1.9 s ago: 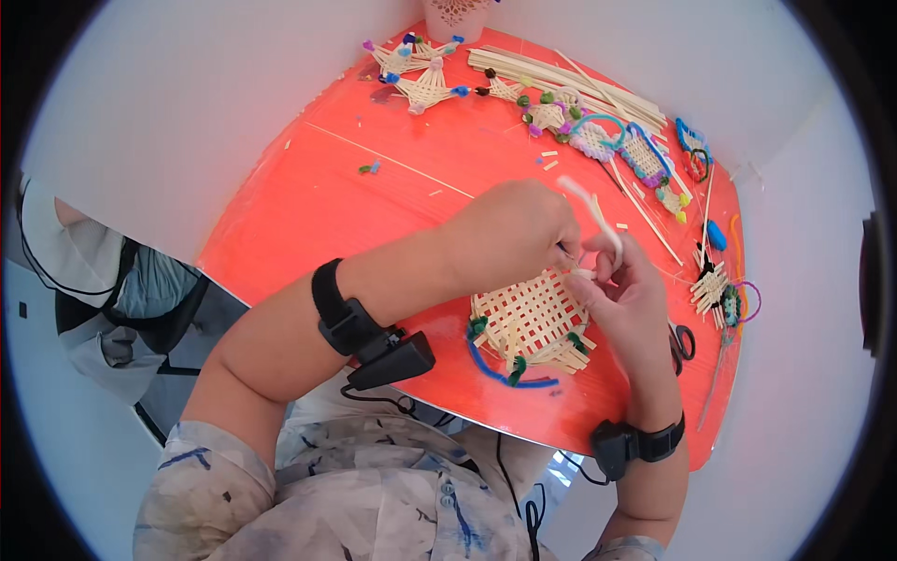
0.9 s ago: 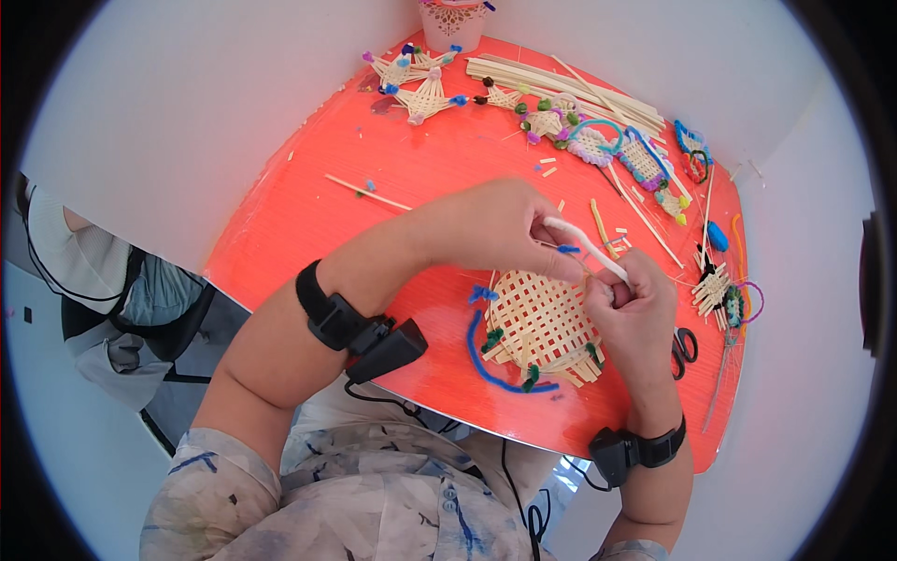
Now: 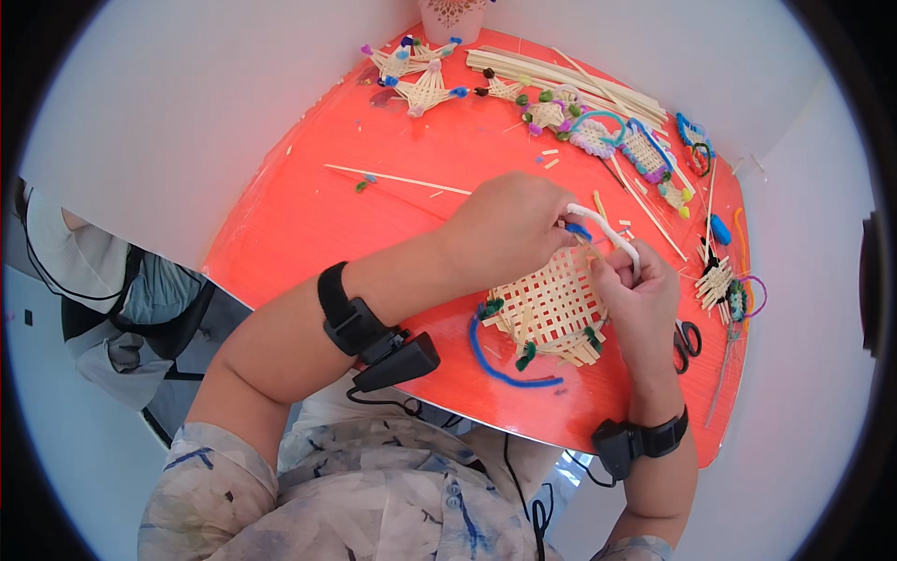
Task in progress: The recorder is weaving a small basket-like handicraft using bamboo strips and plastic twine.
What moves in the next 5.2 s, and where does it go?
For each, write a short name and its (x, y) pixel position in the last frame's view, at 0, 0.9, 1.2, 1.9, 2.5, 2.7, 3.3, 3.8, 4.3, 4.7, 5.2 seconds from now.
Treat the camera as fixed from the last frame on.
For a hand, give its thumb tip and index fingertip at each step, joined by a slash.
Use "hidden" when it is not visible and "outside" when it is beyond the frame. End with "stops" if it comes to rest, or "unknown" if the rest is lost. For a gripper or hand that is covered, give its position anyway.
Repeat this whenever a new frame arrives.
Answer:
woven bamboo basket: (547, 300) (555, 300) (558, 300) (552, 293) (545, 293) (545, 292) (527, 294) (520, 321) (513, 328) (521, 329) (519, 333)
white pipe cleaner: (612, 233) (616, 233) (621, 237) (622, 234) (617, 235) (619, 233) (612, 235) (596, 324) (592, 345) stops
short blue pipe cleaner: (577, 230) (584, 234) (590, 229) (585, 228) (579, 226) (580, 223) (567, 230) (571, 264) (569, 279) (575, 274) (572, 282)
left hand: (562, 241)/(565, 222) (571, 244)/(571, 234) (577, 244)/(582, 229) (567, 241)/(566, 227) (563, 241)/(566, 224) (567, 239)/(569, 225) (547, 240)/(551, 226) (554, 274)/(560, 261) (549, 284)/(558, 275) stops
right hand: (596, 262)/(609, 278) (598, 255)/(600, 267) (604, 262)/(603, 272) (605, 263)/(607, 273) (596, 261)/(599, 272) (597, 258)/(600, 267) (584, 259)/(585, 255) (591, 270)/(599, 260) (581, 286)/(590, 273) stops

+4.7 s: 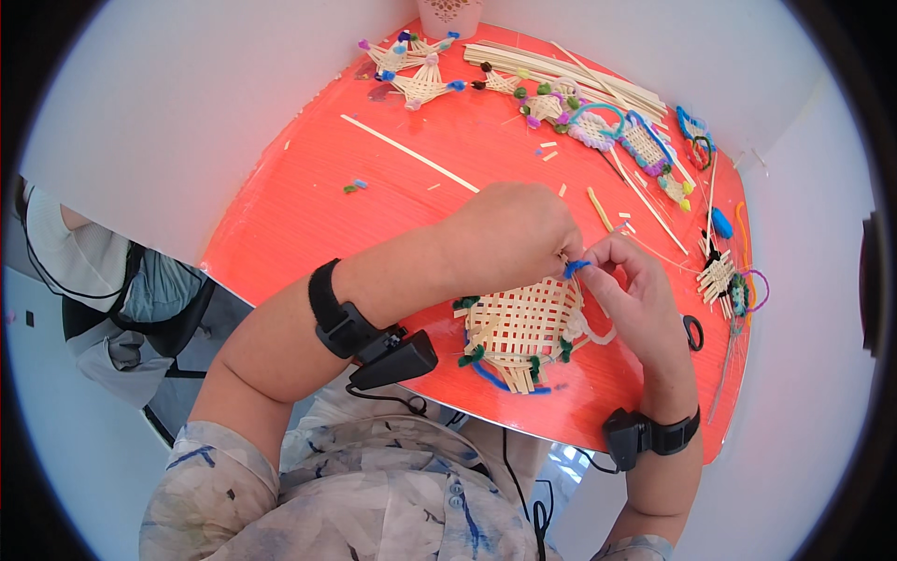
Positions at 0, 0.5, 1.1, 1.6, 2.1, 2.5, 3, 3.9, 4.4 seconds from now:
woven bamboo basket: (520, 323) (519, 326) (530, 308) (531, 317) (526, 318) (529, 320) (550, 259) (567, 233) (541, 284)
white pipe cleaner: (600, 339) (597, 340) (604, 316) (598, 317) (594, 324) (594, 322) (627, 180) (633, 131) (617, 207)
short blue pipe cleaner: (575, 266) (571, 274) (579, 252) (577, 262) (574, 267) (574, 266) (568, 182) (562, 148) (580, 219)
left hand: (550, 272)/(556, 262) (548, 275)/(556, 261) (557, 261)/(567, 247) (557, 263)/(570, 247) (558, 266)/(570, 255) (556, 266)/(568, 252) (554, 209)/(551, 194) (560, 168)/(561, 162) (560, 222)/(563, 208)
right hand: (584, 273)/(587, 271) (588, 277)/(592, 272) (595, 251)/(601, 254) (595, 263)/(602, 256) (594, 274)/(594, 266) (591, 269)/(591, 257) (657, 235)/(666, 230) (610, 255)/(630, 232) (640, 239)/(645, 227)

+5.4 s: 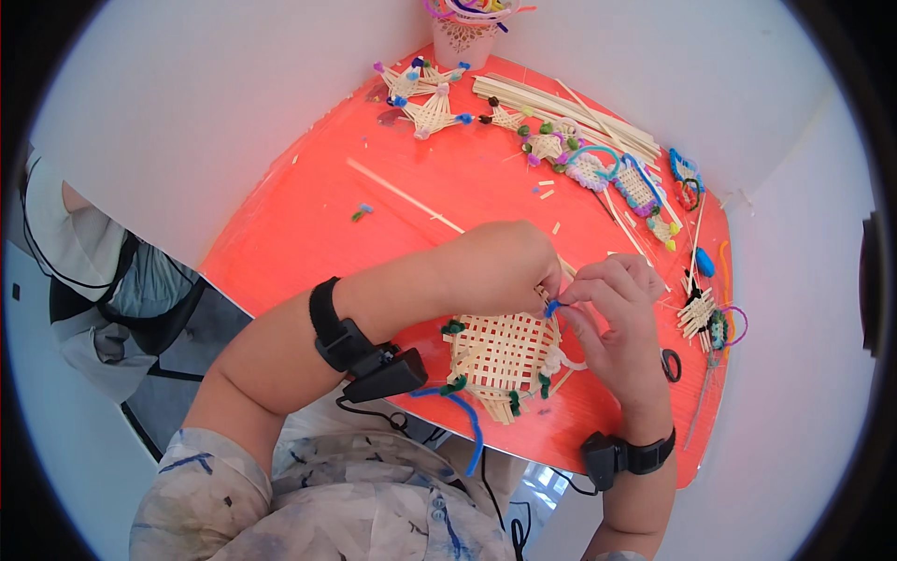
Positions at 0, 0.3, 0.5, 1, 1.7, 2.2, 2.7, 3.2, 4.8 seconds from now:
white pipe cleaner: (572, 365) (570, 370) (569, 375) (568, 362) (566, 344) (572, 351) (577, 360) (573, 370) (576, 360)
right hand: (566, 314)/(574, 301) (566, 316)/(568, 308) (568, 316)/(571, 314) (574, 309)/(569, 299) (559, 299)/(573, 292) (562, 296)/(566, 303) (566, 305)/(572, 303) (580, 317)/(571, 312) (567, 311)/(570, 298)

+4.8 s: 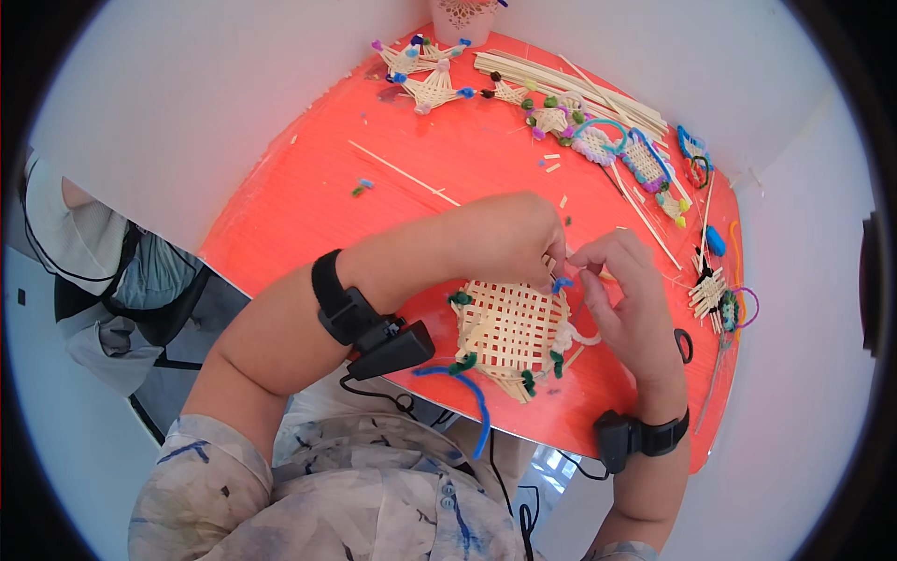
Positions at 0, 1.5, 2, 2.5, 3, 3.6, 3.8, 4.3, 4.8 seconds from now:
woven bamboo basket: (512, 328) (493, 332) (500, 331) (509, 319) (512, 326) (516, 319) (511, 324) (522, 325) (524, 321)
white pipe cleaner: (586, 339) (600, 363) (577, 356) (573, 327) (582, 336) (589, 328) (590, 336) (594, 332) (586, 322)
left hand: (541, 292)/(549, 277) (544, 319)/(541, 304) (531, 305)/(535, 286) (540, 289)/(543, 275) (543, 288)/(546, 273) (548, 281)/(553, 265) (548, 288)/(553, 272) (552, 283)/(561, 266) (548, 275)/(554, 259)
right hand: (576, 288)/(579, 274) (581, 290)/(573, 280) (562, 299)/(566, 288) (570, 292)/(577, 288) (571, 286)/(571, 275) (574, 288)/(577, 274) (576, 288)/(580, 275) (579, 285)/(583, 276) (579, 281)/(588, 266)

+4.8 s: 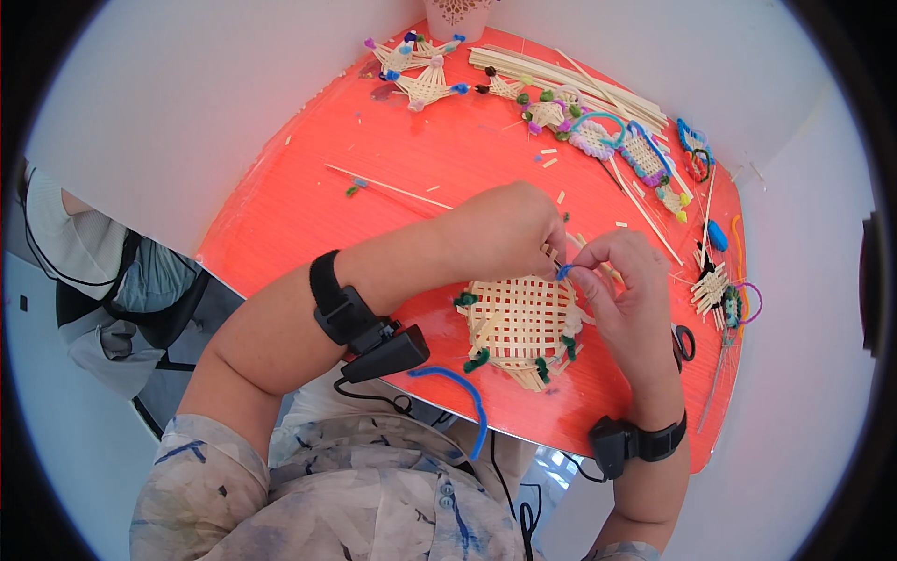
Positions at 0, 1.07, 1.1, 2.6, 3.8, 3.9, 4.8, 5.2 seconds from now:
woven bamboo basket: (521, 320) (531, 312) (529, 311) (531, 306) (535, 296) (534, 296) (528, 299) (527, 303)
white pipe cleaner: (584, 320) (589, 223) (584, 231) (592, 228) (610, 240) stops
short blue pipe cleaner: (565, 271) (564, 256) (562, 256) (568, 260) (635, 233) stops
left hand: (546, 272)/(552, 256) (552, 261)/(547, 246) (553, 259)/(547, 244) (555, 250)/(554, 238) (556, 236)/(568, 229) (555, 236)/(568, 228) (555, 246)/(553, 234) (551, 244)/(553, 233)
right hand: (577, 279)/(586, 263) (560, 296)/(569, 289) (560, 292)/(569, 285) (568, 292)/(578, 287) (584, 281)/(593, 241) (585, 278)/(589, 243) (585, 271)/(576, 250) (586, 269)/(578, 250)

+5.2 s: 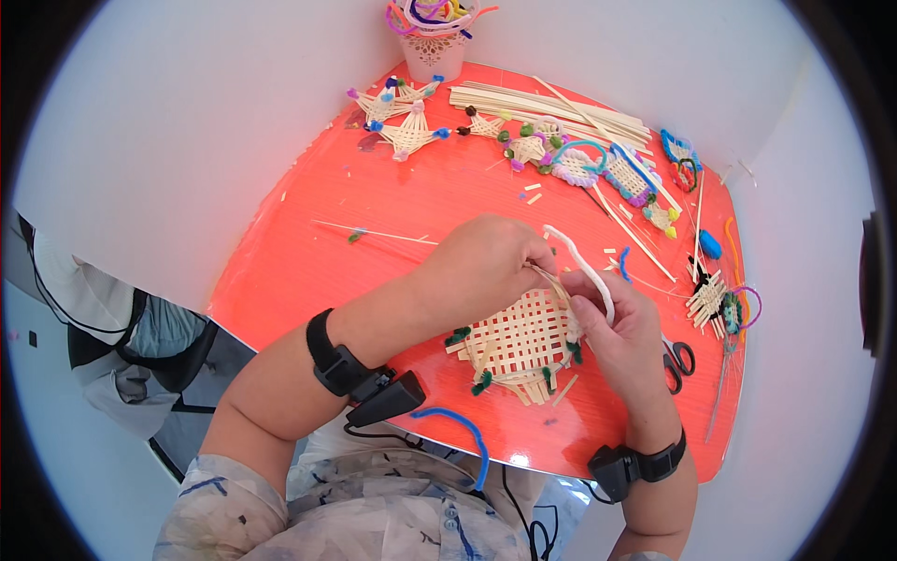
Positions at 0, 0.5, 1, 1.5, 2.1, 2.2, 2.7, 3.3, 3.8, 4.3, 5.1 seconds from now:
woven bamboo basket: (520, 339) (524, 341) (527, 340) (529, 341) (531, 348) (531, 350) (531, 352) (536, 355) (535, 349) stops
white pipe cleaner: (590, 272) (587, 270) (579, 278) (581, 285) (588, 281) (589, 284) (580, 288) (591, 285) (590, 289) (595, 284) (596, 280)
left hand: (539, 280)/(541, 268) (541, 282)/(543, 274) (540, 290)/(540, 282) (540, 290)/(544, 282) (541, 284)/(545, 275) (545, 292)/(552, 281) (548, 294)/(552, 285) (546, 310)/(555, 295) (544, 301)/(558, 288) (550, 304)/(561, 288) (559, 285)/(562, 276)
right hand: (574, 301)/(566, 283) (570, 300)/(568, 291) (570, 305)/(576, 296) (572, 309)/(574, 295) (573, 305)/(574, 291) (571, 304)/(573, 293) (571, 313)/(578, 309) (569, 313)/(576, 296) (570, 308)/(574, 300) (573, 303)/(577, 298) (576, 300)/(585, 295)

